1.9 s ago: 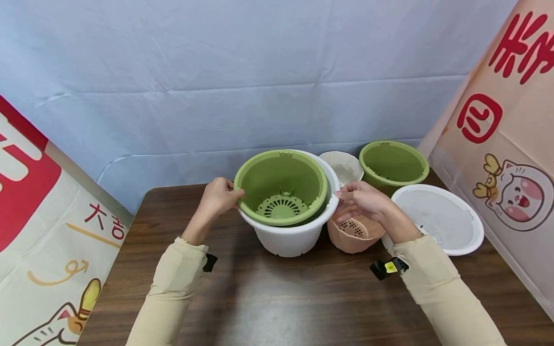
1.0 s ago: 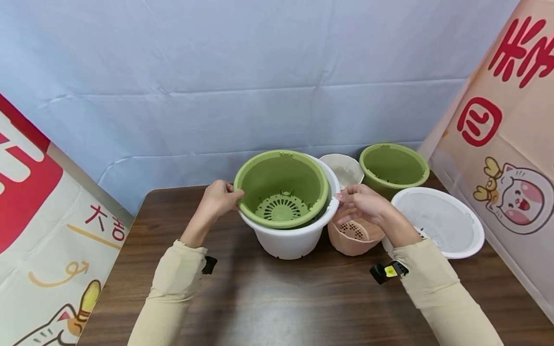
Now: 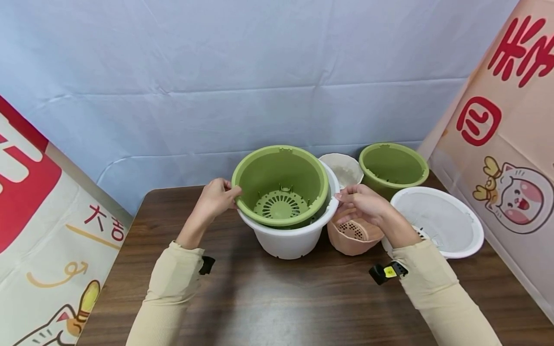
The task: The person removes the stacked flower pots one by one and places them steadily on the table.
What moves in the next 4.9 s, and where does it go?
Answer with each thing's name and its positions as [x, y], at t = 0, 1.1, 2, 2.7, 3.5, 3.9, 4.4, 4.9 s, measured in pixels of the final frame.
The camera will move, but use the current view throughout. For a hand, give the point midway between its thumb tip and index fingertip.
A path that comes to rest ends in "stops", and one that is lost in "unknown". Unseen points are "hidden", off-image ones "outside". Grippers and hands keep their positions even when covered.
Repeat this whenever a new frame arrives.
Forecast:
green plastic flower pot: [280, 187] [279, 185] [277, 181] [275, 179] [270, 174] [264, 168] [254, 160] [236, 146]
left hand: [247, 193] [246, 191] [241, 190] [240, 190] [232, 186] [225, 183] [212, 179] [192, 171]

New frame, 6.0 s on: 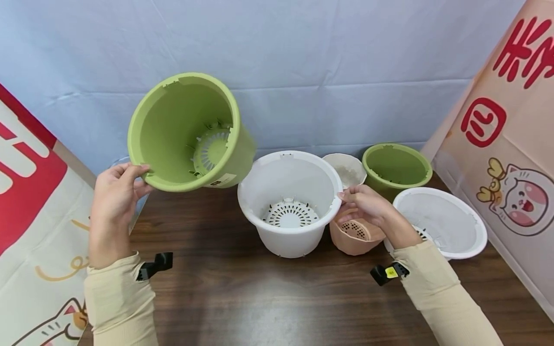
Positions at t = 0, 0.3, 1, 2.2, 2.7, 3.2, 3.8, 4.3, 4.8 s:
green plastic flower pot: [191, 133] [181, 138] [187, 167] [204, 193] stops
left hand: [157, 164] [151, 168] [162, 191] [186, 207] [187, 205] [189, 204] [188, 203] stops

